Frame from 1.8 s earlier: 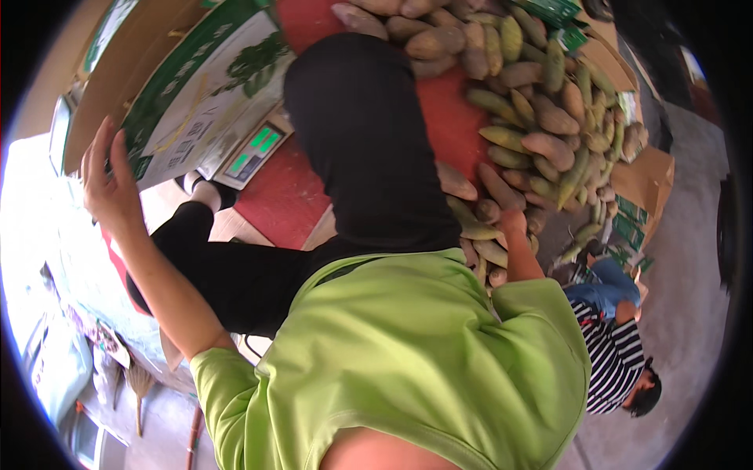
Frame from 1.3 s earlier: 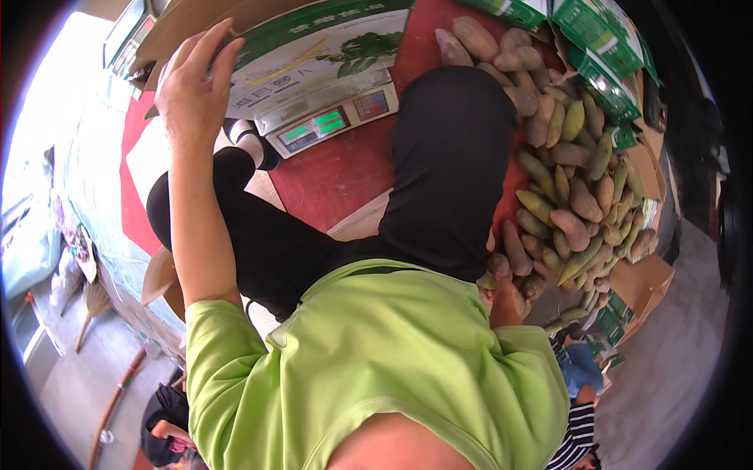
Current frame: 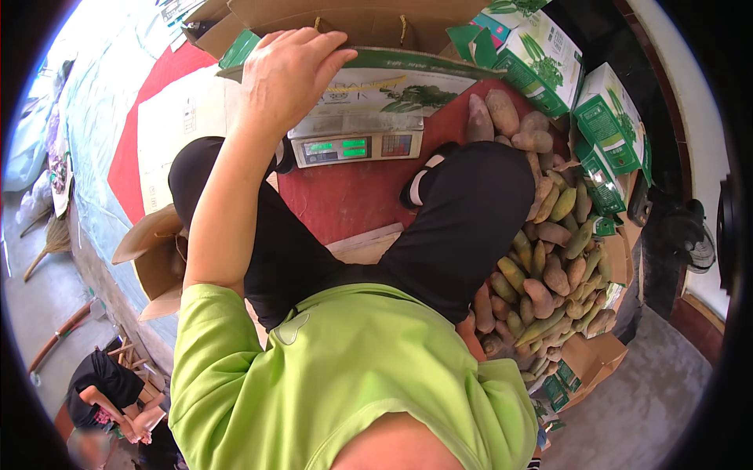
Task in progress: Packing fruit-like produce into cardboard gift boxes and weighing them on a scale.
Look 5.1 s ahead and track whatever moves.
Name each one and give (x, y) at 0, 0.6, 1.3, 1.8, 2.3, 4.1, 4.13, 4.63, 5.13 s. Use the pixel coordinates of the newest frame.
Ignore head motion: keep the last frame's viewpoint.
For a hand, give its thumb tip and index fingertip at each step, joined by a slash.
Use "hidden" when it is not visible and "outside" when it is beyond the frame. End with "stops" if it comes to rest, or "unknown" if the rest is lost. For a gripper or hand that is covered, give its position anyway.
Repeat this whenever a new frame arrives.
green and white cardboard gift box: (154, 261) (154, 261) (154, 261) (154, 261) (154, 261) (178, 252) (179, 252) (193, 278) (197, 310)
long green radish: hidden (575, 185) (373, 40) hidden hidden hidden hidden hidden hidden
left hand: (347, 53)/(341, 35) (356, 74)/(334, 72) (350, 59)/(341, 40) (344, 53)/(338, 36) (346, 54)/(339, 31) (238, 217)/(228, 229) (239, 219)/(229, 230) (245, 287)/(232, 288) (247, 357)/(243, 356)
right hand: (464, 273)/(471, 265) (585, 196)/(605, 185) outside (517, 41)/(516, 35) (514, 48)/(511, 44) (500, 52)/(494, 44) (500, 52)/(494, 44) (499, 55)/(491, 47) (491, 58)/(483, 47)

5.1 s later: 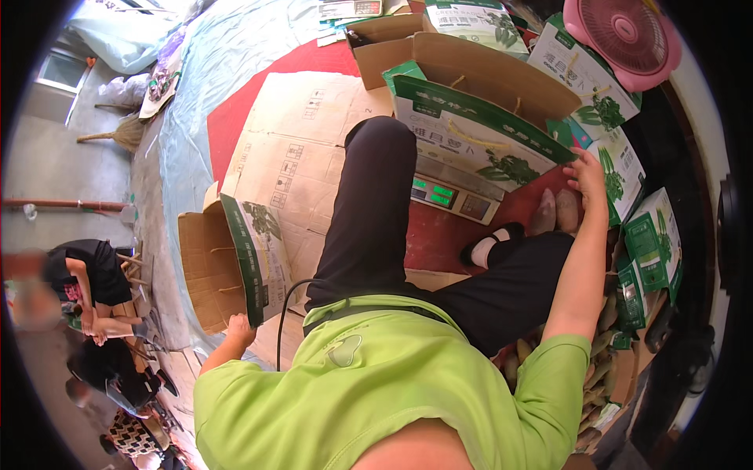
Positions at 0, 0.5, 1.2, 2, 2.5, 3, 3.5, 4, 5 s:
green and white cardboard gift box: (482, 115) (482, 115) (482, 115) (482, 115) (487, 117) (466, 98) (324, 86) (267, 208) (252, 233)
green and white cardboard gift box: (235, 261) (238, 262) (231, 292) (200, 264) stops
long green radish: hidden hidden hidden (507, 116) (507, 116) (491, 104) (333, 74) (269, 196) hidden
left hand: (255, 325)/(252, 323) (198, 267)/(183, 260) (202, 316)/(196, 317) (330, 115)/(325, 108) (375, 72)/(385, 84) (349, 79)/(368, 88) (225, 121)/(251, 120) (189, 217)/(211, 215) (366, 186)/(367, 181)
right hand: (573, 158)/(570, 148) (579, 163)/(577, 163) (572, 161)/(572, 157) (572, 159)/(569, 153) (572, 159)/(564, 152) (572, 124)/(562, 118) (444, 46)/(436, 49) (314, 179)/(328, 175) (523, 167)/(525, 158)

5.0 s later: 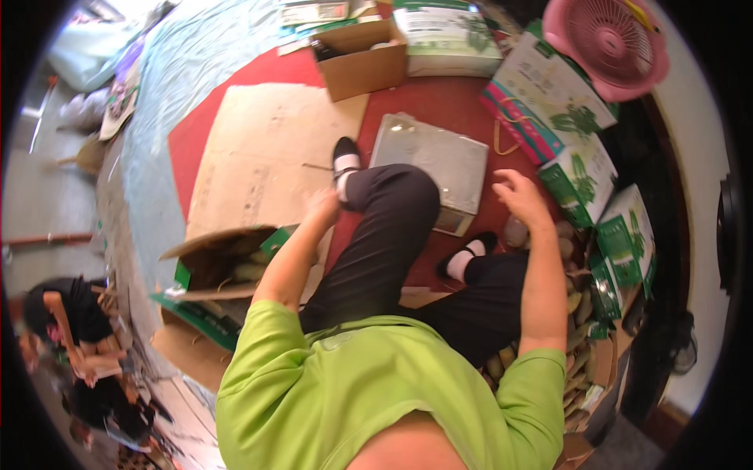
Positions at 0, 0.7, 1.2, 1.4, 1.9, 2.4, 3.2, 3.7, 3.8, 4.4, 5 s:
green and white cardboard gift box: (229, 264) (251, 270) (243, 268) stops
green and white cardboard gift box: (626, 235) (626, 235) (626, 235) (626, 235) (626, 235) (626, 235) (626, 235) (626, 235) (635, 246) (629, 263) (626, 282)
left hand: (340, 208)/(341, 202) (299, 280)/(301, 269) (301, 269)/(304, 261) (313, 213)/(313, 208) (486, 193)/(495, 183) (443, 218)/(456, 202) (422, 212)/(430, 195) (403, 209)/(410, 193) (404, 209)/(409, 193) (427, 213)/(435, 198) (437, 206)/(445, 188)
right hand: (501, 191)/(502, 180) (492, 192)/(495, 179) (485, 183)/(487, 170) (488, 184)/(491, 170) (511, 183)/(514, 172) (570, 231)/(573, 224) (603, 286)/(606, 287) (621, 278)/(626, 292) (623, 277)/(628, 289) (619, 301)/(620, 311) (673, 297)/(683, 304)

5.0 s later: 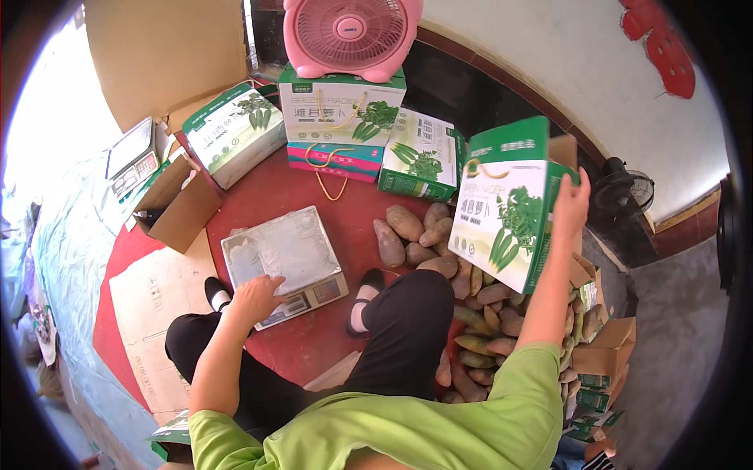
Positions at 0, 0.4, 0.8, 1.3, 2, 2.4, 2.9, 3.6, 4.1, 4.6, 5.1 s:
green and white cardboard gift box: (508, 209) (422, 184) (271, 199) (282, 216) (261, 220) (267, 230) stops
left hand: (283, 301)/(280, 281) (267, 296)/(264, 275) (259, 288)/(256, 262) (248, 270)/(245, 243) (247, 267)/(241, 255) (247, 264)/(244, 248) (238, 257)/(233, 244) (236, 252)/(230, 238) (237, 252)/(230, 237) (236, 253)/(228, 240) (239, 256)/(234, 243)
right hand: (566, 176)/(583, 169) (475, 137)/(488, 123) (380, 160)/(371, 160) (374, 196)/(375, 194) (370, 201)/(371, 192) (451, 264)/(453, 257) (416, 408)/(414, 407) (408, 402)/(408, 403) (423, 403)/(424, 404) (415, 396)/(417, 384) (412, 395)/(413, 388)

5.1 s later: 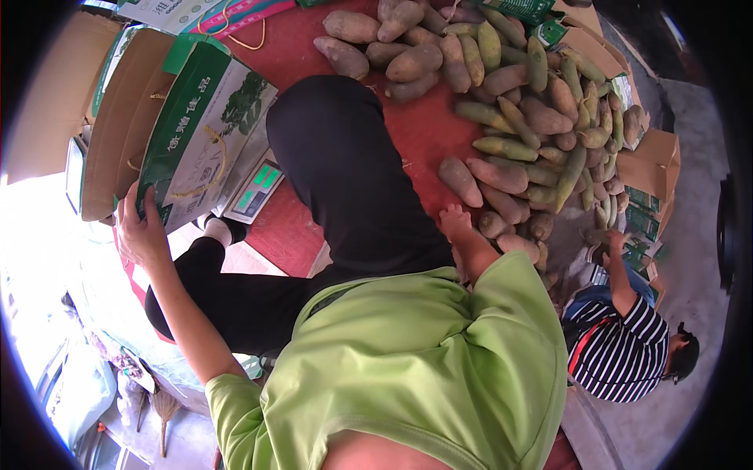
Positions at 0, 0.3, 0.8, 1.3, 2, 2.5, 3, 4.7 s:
plump pinkish-brown radish: (460, 181) (460, 181) (460, 181) (460, 181) (460, 181) (460, 181) (460, 181) (444, 193)
left hand: (147, 188)/(137, 181) (147, 189)/(139, 181) (148, 200)/(146, 196) (152, 205)/(150, 202) (149, 198)/(147, 195) (149, 195)/(145, 192) (145, 194)/(137, 190) (149, 195)/(143, 189)
right hand: (444, 224)/(444, 215) (444, 235)/(447, 218) (461, 224)/(461, 212) (436, 88)/(449, 60) (149, 136)/(145, 115) (378, 36)/(376, 26) (461, 209)/(463, 207) (443, 206)/(446, 179)

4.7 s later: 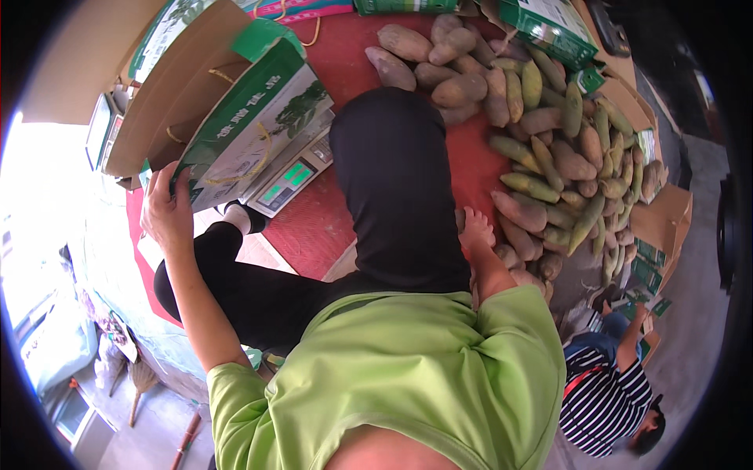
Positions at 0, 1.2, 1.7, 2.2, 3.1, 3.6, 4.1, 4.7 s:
plump pinkish-brown radish: (466, 221) (123, 102) hidden hidden hidden hidden hidden hidden
long pinkish-brown radish: (467, 284) (467, 284) (467, 284) (467, 284) (467, 284) (468, 281) (470, 279) (471, 100)
left hand: (181, 173)/(176, 165) (189, 173)/(184, 169) (184, 177)/(181, 174) (181, 174)/(175, 169) (172, 173)/(162, 167) (171, 172)/(160, 167) (177, 170)/(171, 164) (183, 172)/(179, 167)
right hand: (461, 233)/(467, 207) (158, 112)/(137, 62) (197, 113)/(189, 91) (481, 162)/(481, 154) (496, 265)/(502, 253) (470, 293)/(472, 279) (475, 295)/(478, 282) (488, 120)/(507, 103)

